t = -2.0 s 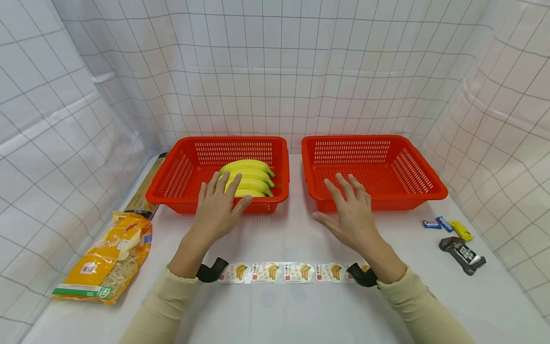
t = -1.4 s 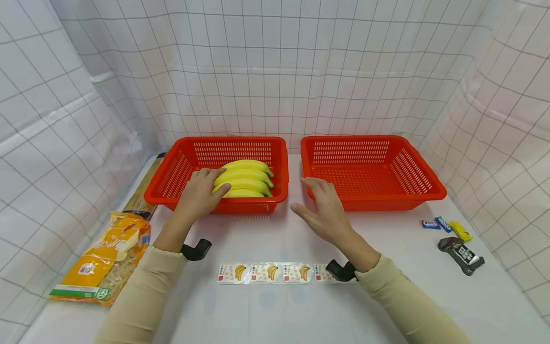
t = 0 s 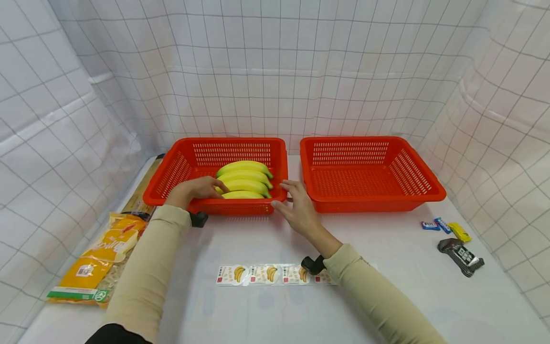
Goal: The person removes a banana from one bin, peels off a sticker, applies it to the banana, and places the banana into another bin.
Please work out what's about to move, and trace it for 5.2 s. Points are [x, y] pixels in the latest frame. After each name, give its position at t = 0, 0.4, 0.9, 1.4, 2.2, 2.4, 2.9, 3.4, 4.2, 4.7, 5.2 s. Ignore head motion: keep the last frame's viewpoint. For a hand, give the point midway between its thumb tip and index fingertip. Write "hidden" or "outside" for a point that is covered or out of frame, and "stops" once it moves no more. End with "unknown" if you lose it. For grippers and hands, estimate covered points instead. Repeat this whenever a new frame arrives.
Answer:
yellow banana: [242, 195] [241, 194] [241, 186] [231, 178] [269, 236] [281, 236] [290, 236] stops
left hand: [219, 196] [217, 195] [216, 185] [202, 186] [242, 241] [254, 241] [266, 239] [272, 233] [323, 270] stops
right hand: [267, 193] [267, 194] [267, 193] [268, 193] [268, 193] [268, 193] [268, 193] [279, 197] [344, 261] [356, 271] [358, 275]

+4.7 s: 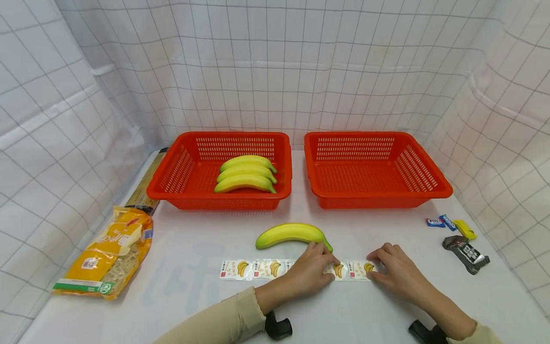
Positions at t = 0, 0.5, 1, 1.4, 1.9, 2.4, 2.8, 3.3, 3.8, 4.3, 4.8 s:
white banana sticker: [363, 269] [363, 271] [361, 272] [362, 275] [363, 256] [310, 236] [295, 231] stops
left hand: [327, 269] [327, 270] [326, 270] [326, 270] [326, 267] [292, 236] [282, 233] [277, 228] [276, 230] [276, 229] [274, 224]
right hand: [359, 268] [361, 272] [363, 270] [361, 275] [358, 256] [307, 237] [294, 232] [293, 227] [294, 230] [294, 229] [295, 225]

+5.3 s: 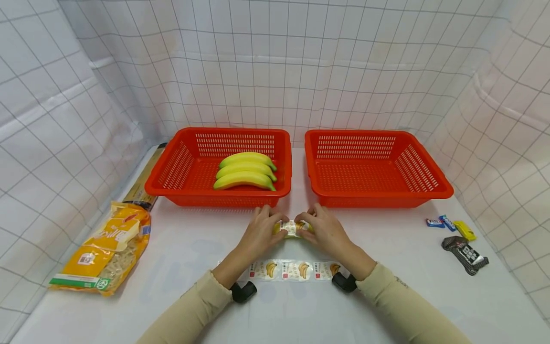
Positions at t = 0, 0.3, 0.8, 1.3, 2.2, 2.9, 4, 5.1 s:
yellow banana: [292, 230] [292, 229] [293, 230] [292, 230] [292, 229] [292, 230] [362, 174] [356, 190]
white banana sticker: [292, 228] [291, 227] [294, 228] [294, 229] [292, 227] [292, 228] [362, 172] [357, 188]
left hand: [279, 228] [277, 229] [283, 228] [269, 232] [262, 233] [262, 232] [331, 179] [334, 182]
right hand: [287, 228] [285, 229] [293, 230] [293, 230] [368, 204] [383, 193] stops

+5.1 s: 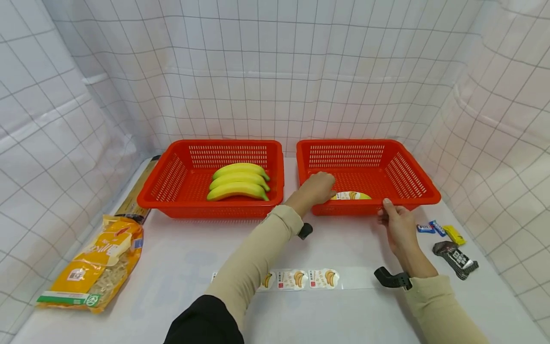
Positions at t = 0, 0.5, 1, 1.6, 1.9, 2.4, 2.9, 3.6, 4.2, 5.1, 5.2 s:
yellow banana: [237, 189] [237, 189] [237, 189] [237, 189] [238, 189] [237, 190] [234, 173] [245, 225] [286, 239] [295, 237] [295, 237]
left hand: [325, 190] [304, 184] [226, 177] [213, 187] [214, 190] [214, 189] [205, 179] [215, 229] [258, 243] [270, 242] [276, 249]
right hand: [373, 201] [345, 209] [288, 204] [265, 192] [264, 192] [263, 192] [263, 192] [264, 192] [264, 192] [274, 202] [283, 217]

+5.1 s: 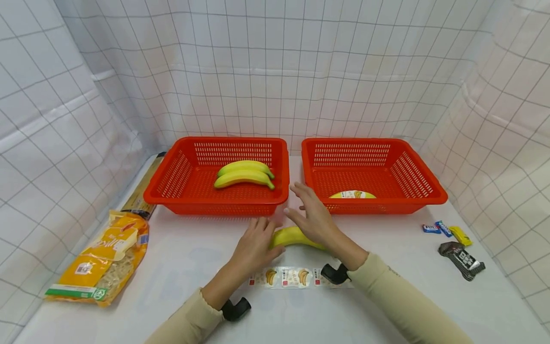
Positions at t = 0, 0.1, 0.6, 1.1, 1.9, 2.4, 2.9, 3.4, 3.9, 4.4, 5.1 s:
white banana sticker: [327, 277] [327, 277] [327, 277] [329, 278] [330, 280] [332, 259] [307, 245] [300, 232] stops
left hand: [275, 240] [281, 247] [295, 274] [297, 278] [297, 279] [298, 270] [289, 244] [282, 232] [284, 234] [280, 230] [285, 235]
right hand: [279, 200] [288, 216] [322, 272] [324, 279] [330, 278] [333, 258] [307, 244] [299, 231] [300, 234] [301, 230] [293, 236]

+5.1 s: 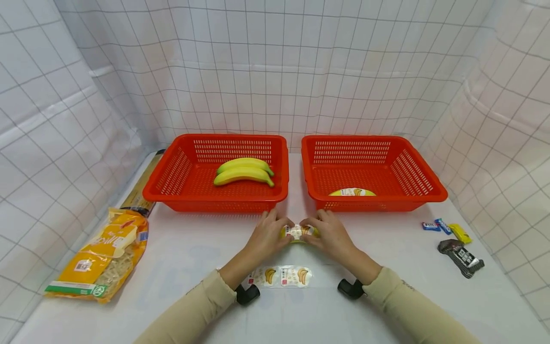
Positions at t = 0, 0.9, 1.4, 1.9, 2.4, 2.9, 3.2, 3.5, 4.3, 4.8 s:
yellow banana: [298, 233] [299, 233] [298, 233] [301, 235] [302, 236] [322, 208] [355, 166] [364, 160] [349, 183] [349, 183]
white banana sticker: [299, 232] [300, 231] [299, 231] [300, 233] [301, 233] [315, 207] [347, 165] [357, 159] [344, 181] [345, 182]
left hand: [285, 233] [289, 232] [274, 235] [274, 237] [274, 237] [289, 216] [319, 175] [331, 168] [322, 184] [325, 178]
right hand: [293, 233] [296, 234] [297, 234] [343, 214] [374, 196] [373, 197] stops

